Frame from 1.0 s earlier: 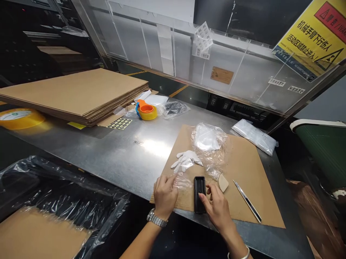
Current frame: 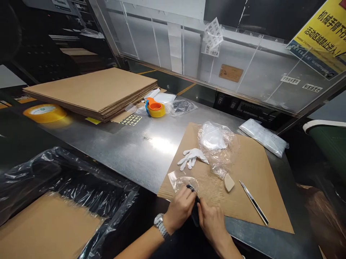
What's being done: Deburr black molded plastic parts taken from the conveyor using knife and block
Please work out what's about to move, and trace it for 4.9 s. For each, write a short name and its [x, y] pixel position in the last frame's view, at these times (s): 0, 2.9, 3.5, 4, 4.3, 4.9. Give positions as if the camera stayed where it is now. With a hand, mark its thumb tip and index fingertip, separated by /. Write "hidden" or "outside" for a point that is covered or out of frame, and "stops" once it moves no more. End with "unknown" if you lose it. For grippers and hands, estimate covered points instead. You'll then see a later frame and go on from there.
black molded plastic shell: hidden outside [241, 184] [204, 202] [201, 216] [202, 220]
beige wedge-shaped block: [229, 183] hidden hidden [228, 186] [212, 207] [210, 216]
right hand: [202, 204]/[200, 204] outside [252, 193]/[251, 179] [226, 190]/[225, 179] [220, 231]/[211, 205] [218, 236]/[209, 209]

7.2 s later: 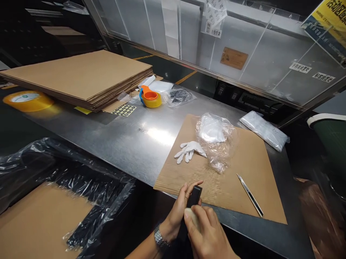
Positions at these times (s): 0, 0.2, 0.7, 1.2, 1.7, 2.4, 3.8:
black molded plastic shell: [189, 211] [190, 218] [187, 208] [188, 207] [195, 211] [196, 194] [187, 184]
beige wedge-shaped block: [191, 217] [202, 189] [192, 226] [192, 234] [230, 185] stops
utility knife: [250, 196] [250, 196] [250, 196] [250, 196] [250, 196] [250, 196] [228, 220]
left hand: [188, 182]/[203, 181] [190, 183]/[203, 182] [185, 178]/[198, 180] [183, 180]/[194, 183] [197, 189]/[199, 178] [197, 183]/[195, 174] [177, 169]/[187, 164]
right hand: [198, 223]/[188, 205] [201, 210]/[192, 190] [195, 239]/[186, 222] [196, 242]/[188, 233] [228, 187]/[228, 177] [203, 193]/[200, 181] [224, 206]/[221, 210]

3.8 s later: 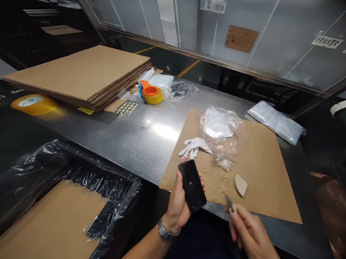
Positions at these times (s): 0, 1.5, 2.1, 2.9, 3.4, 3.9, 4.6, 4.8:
black molded plastic shell: [192, 186] [184, 190] [183, 190] [173, 193] [171, 193] [173, 193] [186, 195] [188, 194]
utility knife: [238, 224] [207, 241] [205, 243] [204, 244] [203, 243] [204, 242] [214, 233] [210, 236]
left hand: [181, 170]/[192, 164] [170, 180]/[173, 164] [169, 182]/[171, 164] [152, 190]/[156, 169] [148, 193]/[149, 171] [153, 192]/[154, 171] [174, 179]/[184, 172] [177, 180]/[192, 181]
right hand: [234, 211]/[230, 214] [196, 227]/[200, 251] [194, 228]/[197, 251] [204, 238]/[199, 222] [203, 234]/[198, 221] [209, 235]/[200, 220] [197, 226]/[192, 218] [195, 222]/[190, 220]

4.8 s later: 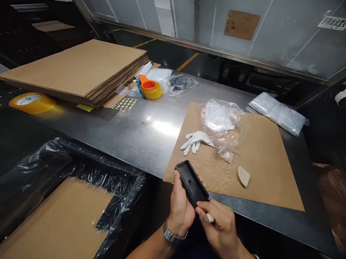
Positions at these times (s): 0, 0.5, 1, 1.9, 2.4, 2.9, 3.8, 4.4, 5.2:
black molded plastic shell: [192, 185] [193, 185] [192, 187] [193, 187] [193, 187] [195, 187] [196, 188] [197, 185] [214, 205]
utility knife: [216, 223] [233, 206] [238, 225] [238, 228] [239, 228] [240, 226] [240, 227] [232, 228] [265, 186]
left hand: [181, 171]/[195, 172] [181, 170]/[194, 169] [180, 171]/[185, 160] [181, 172]/[184, 160] [182, 172]/[184, 160] [186, 169]/[189, 161] [189, 170]/[191, 161] [187, 169]/[198, 165] [213, 184]/[226, 192]
right hand: [200, 211]/[195, 209] [221, 199]/[221, 202] [224, 219]/[219, 203] [222, 219]/[217, 205] [222, 217]/[219, 203] [226, 213]/[225, 221] [220, 213]/[225, 224] [224, 200]/[219, 218] [205, 233]/[205, 215]

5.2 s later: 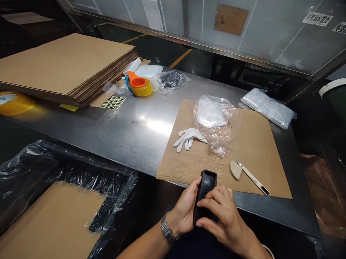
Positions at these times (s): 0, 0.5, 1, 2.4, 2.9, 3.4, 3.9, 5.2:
black molded plastic shell: [204, 197] [209, 212] [207, 209] [208, 167] [207, 167] [208, 164] [207, 166] [207, 166]
small clear plastic bag: hidden hidden hidden hidden [211, 116] [208, 116] [213, 118] [216, 137]
left hand: [204, 178]/[217, 184] [207, 188]/[223, 214] [207, 187]/[218, 195] [210, 162]/[205, 151] [202, 159]/[199, 148] [208, 151]/[206, 145] [211, 129]/[217, 121] [210, 138]/[210, 144]
right hand: [195, 224]/[196, 207] [212, 191]/[209, 183] [212, 201]/[213, 176] [220, 130]/[219, 128] [212, 123]/[213, 121] [211, 119]/[212, 117] [220, 126]/[219, 124] [224, 136]/[223, 143]

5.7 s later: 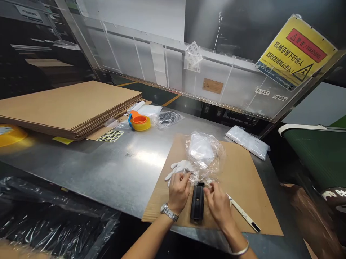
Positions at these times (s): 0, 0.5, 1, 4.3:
black molded plastic shell: [198, 203] [197, 222] [194, 217] hidden
small clear plastic bag: [199, 177] [193, 186] [191, 197] hidden
left hand: [187, 180]/[193, 174] [188, 194]/[191, 192] [196, 215]/[200, 211] unknown
right hand: [204, 191]/[205, 188] [203, 223]/[205, 234] [203, 220]/[200, 215] [240, 212]/[238, 188]

